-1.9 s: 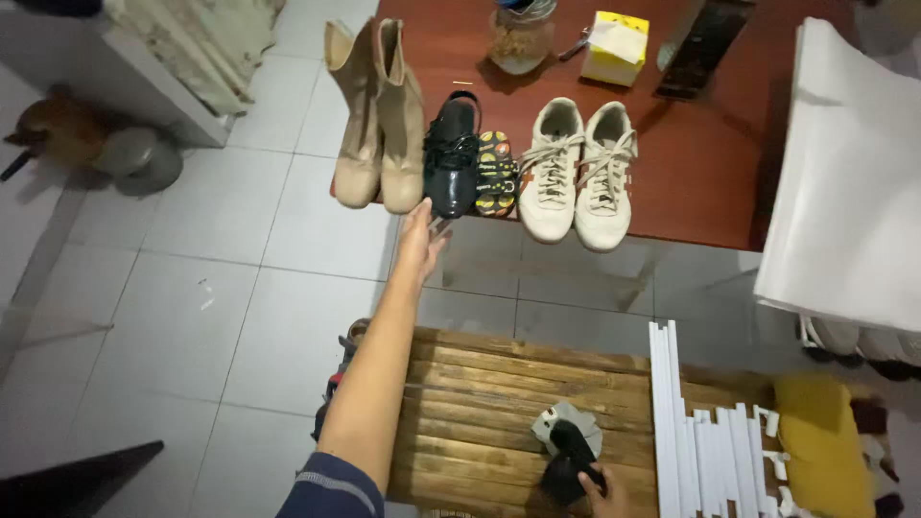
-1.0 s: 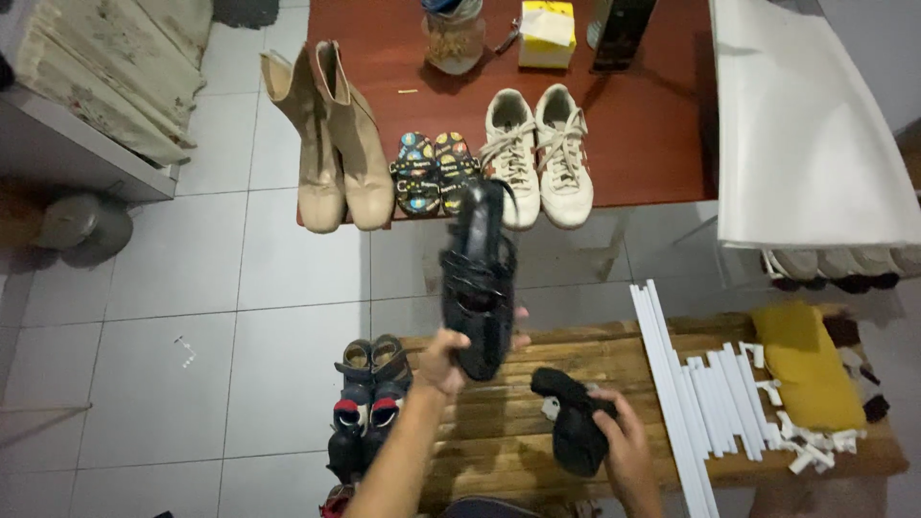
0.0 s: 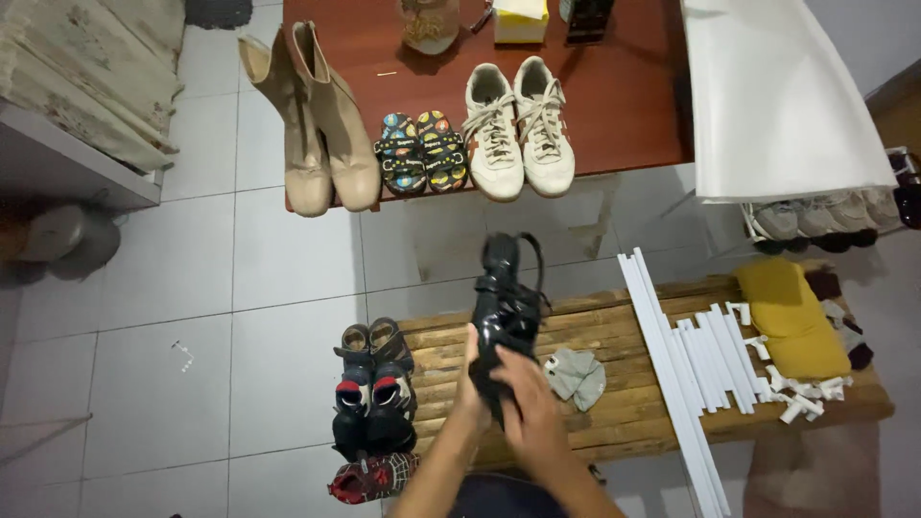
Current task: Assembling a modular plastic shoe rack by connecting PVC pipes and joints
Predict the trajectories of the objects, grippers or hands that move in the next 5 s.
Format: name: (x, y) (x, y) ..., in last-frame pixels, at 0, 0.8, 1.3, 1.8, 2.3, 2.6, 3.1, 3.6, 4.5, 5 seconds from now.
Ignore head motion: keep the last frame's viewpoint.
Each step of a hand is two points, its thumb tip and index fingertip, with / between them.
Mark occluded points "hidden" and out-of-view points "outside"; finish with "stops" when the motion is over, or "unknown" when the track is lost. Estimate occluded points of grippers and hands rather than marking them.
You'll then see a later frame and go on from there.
black patent slingback shoe: (505, 317) (512, 306) (550, 323) (546, 335) (553, 341) (524, 317) (519, 311) (507, 319) (550, 364) (556, 380)
black sock: (489, 383) (546, 362) (585, 357) (582, 376) (589, 386) (569, 410) (557, 409) (528, 422) (554, 311) (554, 344)
left hand: (468, 328)/(512, 339) (490, 333)/(518, 320) (521, 360)/(503, 324) (519, 349)/(513, 317) (527, 350)/(530, 329) (495, 327)/(515, 309) (477, 320)/(520, 300) (475, 314)/(479, 292) (543, 380)/(537, 349) (545, 383)/(539, 350)
right hand: (510, 393)/(493, 373) (551, 350)/(555, 319) (600, 327)/(589, 303) (598, 360)/(602, 339) (606, 375)/(619, 359) (574, 406)/(582, 375) (565, 406)/(582, 383) (538, 432)/(524, 403) (561, 333)/(563, 289) (568, 358)/(556, 334)

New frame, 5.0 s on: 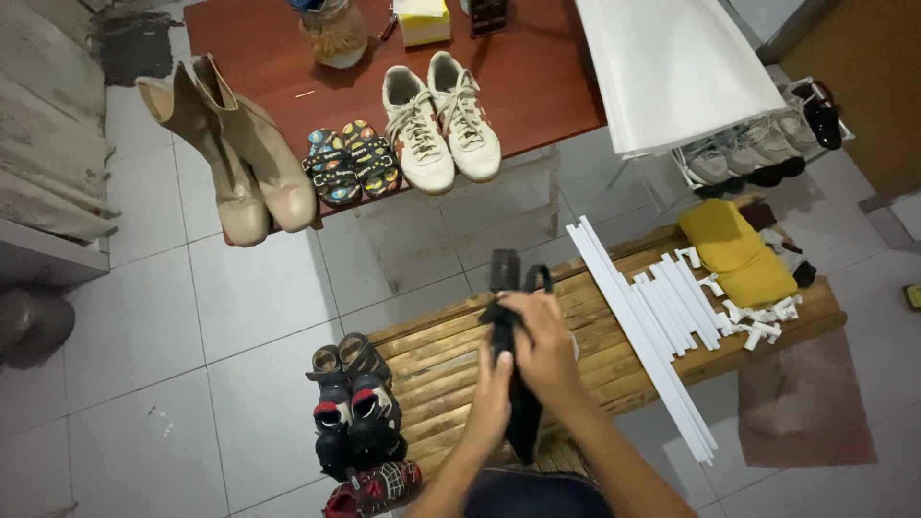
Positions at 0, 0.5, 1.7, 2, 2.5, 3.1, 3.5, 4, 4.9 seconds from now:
black patent slingback shoe: (515, 350) (555, 370) outside outside outside outside outside outside outside
black sock: (501, 314) (564, 316) (872, 456) (913, 425) outside outside outside outside outside
left hand: (504, 355)/(497, 325) (536, 365)/(532, 333) (820, 499)/(799, 449) (844, 497)/(830, 461) (897, 488)/(884, 459) outside outside outside outside
right hand: (518, 324)/(500, 304) (568, 323)/(557, 298) (863, 450)/(860, 436) (910, 426)/(914, 411) outside outside outside outside outside

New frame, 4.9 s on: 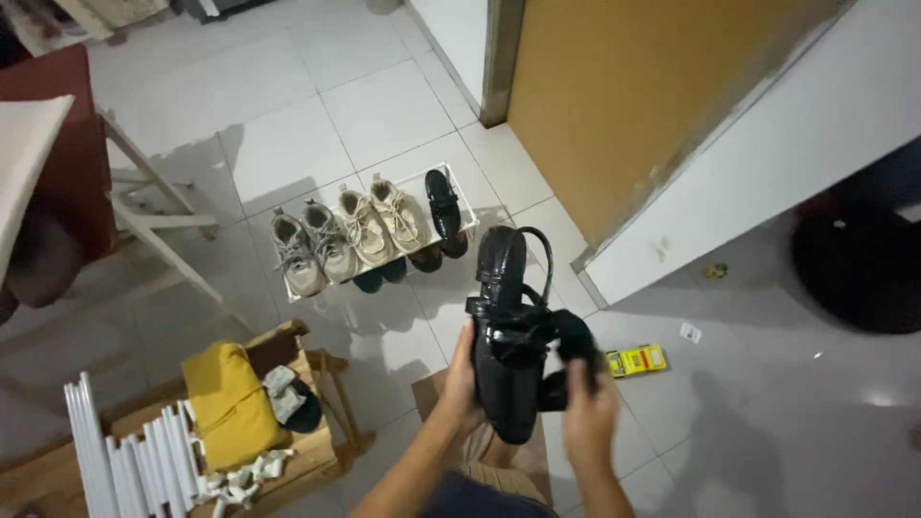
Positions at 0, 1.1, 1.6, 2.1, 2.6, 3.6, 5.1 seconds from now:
black patent slingback shoe: (508, 334) (403, 213) (402, 179) (413, 188) (411, 189) (409, 205) hidden
black sock: (573, 353) (483, 286) (451, 275) (438, 255) (436, 255) (446, 308) outside
left hand: (469, 320)/(522, 323) (377, 220)/(379, 227) (390, 197)/(402, 203) (439, 306)/(430, 297) (454, 357)/(448, 360) (446, 406)/(437, 404) unknown
right hand: (579, 361)/(581, 343) (495, 270)/(473, 271) (435, 233)/(436, 239) (427, 219)/(438, 230) (426, 221)/(434, 233) (427, 279)/(423, 295) outside

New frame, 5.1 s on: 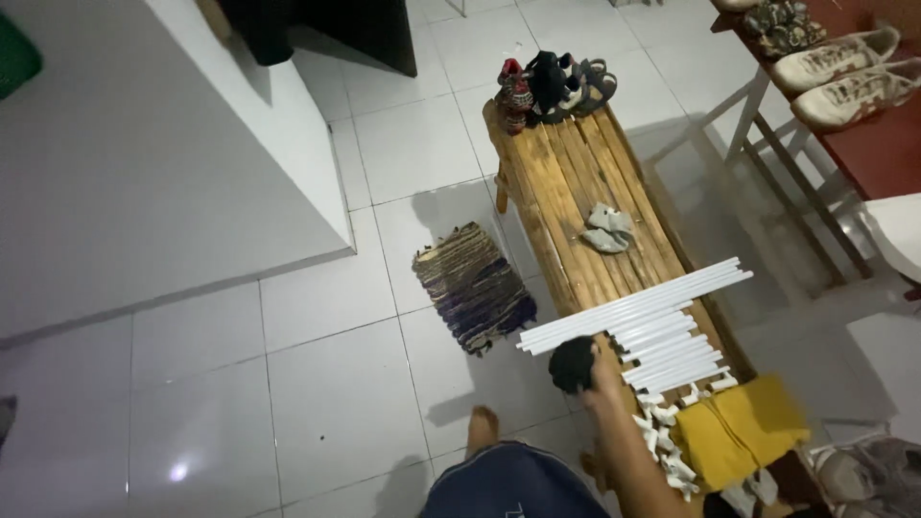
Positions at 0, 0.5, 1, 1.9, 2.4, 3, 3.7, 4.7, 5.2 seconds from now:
black sock: (571, 364) (544, 274) (538, 255) (637, 251) (648, 249) stops
short white PVC pipe: hidden hidden hidden hidden hidden (655, 327) (653, 221) (588, 203) (587, 197)
white plastic corner connector: hidden hidden hidden hidden hidden hidden hidden (662, 404) (681, 348)
right hand: (580, 370)/(581, 347) (569, 248)/(558, 262) (566, 248)/(558, 252) (653, 238)/(649, 252) (664, 271)/(668, 275) (658, 313)/(673, 325) (651, 222)/(644, 223) (661, 402)/(669, 414) (687, 350)/(687, 360)

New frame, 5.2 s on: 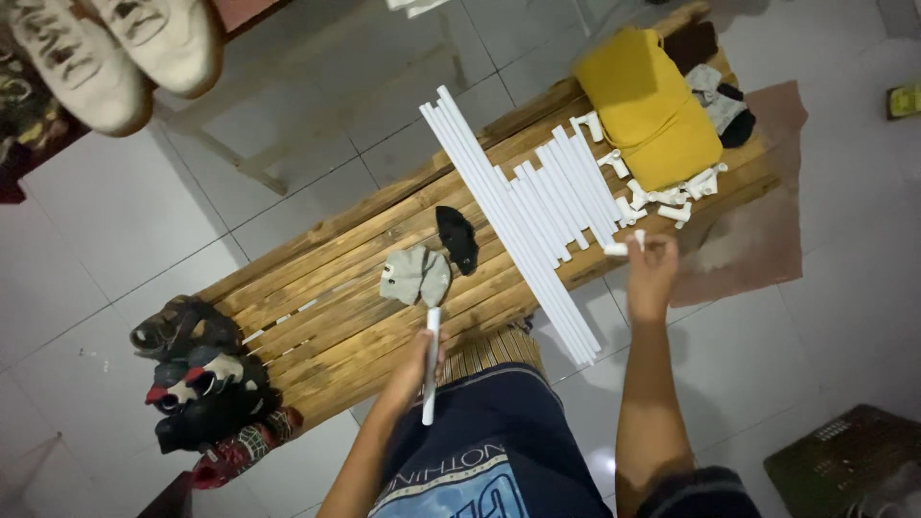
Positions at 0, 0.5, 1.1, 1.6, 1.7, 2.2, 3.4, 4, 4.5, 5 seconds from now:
short white PVC pipe: (430, 366) (405, 386) (361, 448) (327, 484) (324, 482) hidden hidden hidden hidden (336, 389)
white plastic corner connector: (626, 245) (464, 347) (410, 387) (378, 431) (369, 434) (351, 411) (353, 373) (356, 373) (353, 349) (328, 330)
short white PVC pipe: hidden hidden hidden hidden hidden hidden (558, 200) (558, 200) (583, 185) (533, 184)
left hand: (432, 328)/(448, 337) (420, 381)/(431, 371) (362, 454)/(375, 441) (327, 485)/(345, 482) (328, 481)/(346, 479) (341, 428)/(349, 438) (346, 381)/(361, 408) (350, 384)/(369, 404) (348, 363)/(360, 386) (316, 340)/(345, 360)
right hand: (626, 236)/(640, 237) (458, 316)/(458, 308) (384, 372)/(386, 376) (357, 415)/(367, 432) (349, 419)/(357, 433) (411, 342)/(415, 342) (552, 142)/(546, 138) (554, 138)/(550, 137) (570, 141)/(580, 145) (630, 188)/(636, 164)

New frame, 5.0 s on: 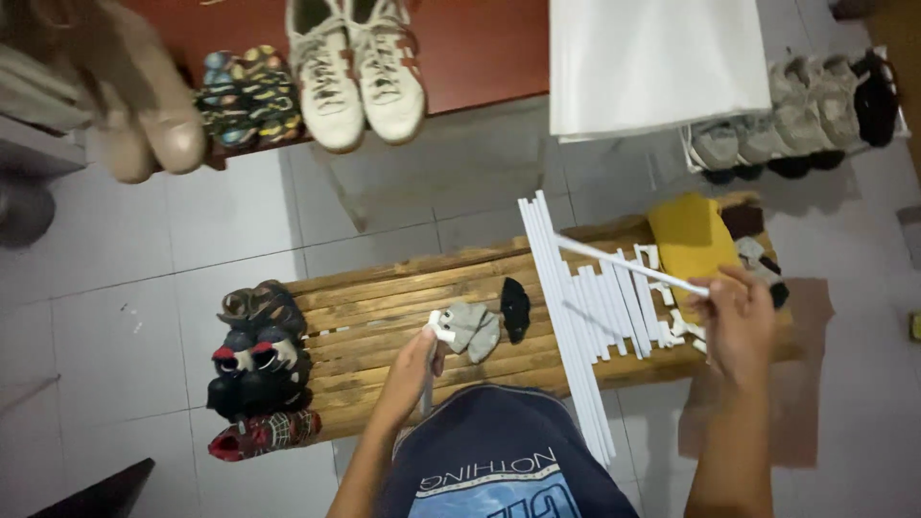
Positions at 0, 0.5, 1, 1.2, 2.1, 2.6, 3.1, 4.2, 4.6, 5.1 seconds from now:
short white PVC pipe: (429, 377) (377, 373) (336, 384) (332, 381) (307, 364) (295, 355) hidden (452, 282) (439, 280) (369, 285)
white plastic corner connector: (439, 327) (373, 324) (309, 333) (305, 336) (290, 366) (291, 329) (374, 282) (426, 269) (407, 267) (333, 278)
short white PVC pipe: (633, 266) (499, 295) (370, 372) (368, 376) (351, 382) (344, 365) (396, 365) (433, 360) (432, 353) (395, 348)
white plastic corner connector: hidden hidden hidden hidden hidden hidden (653, 342) (676, 321) (623, 319) (464, 364)
left hand: (429, 331)/(441, 356) (366, 325)/(382, 345) (318, 327)/(327, 342) (310, 331)/(321, 342) (302, 356)/(293, 384) (299, 353)/(296, 344) (404, 365)/(413, 358) (441, 340)/(456, 348) (431, 337)/(447, 340) (383, 335)/(397, 336)
right hand: (715, 286)/(721, 271) (505, 375)/(481, 351) (414, 420)/(395, 387) (411, 423)/(390, 385) (411, 429)/(369, 400) (370, 404)/(351, 379) (431, 387)/(424, 361) (673, 344)/(674, 334) (617, 338)/(626, 327) (493, 369)/(488, 359)

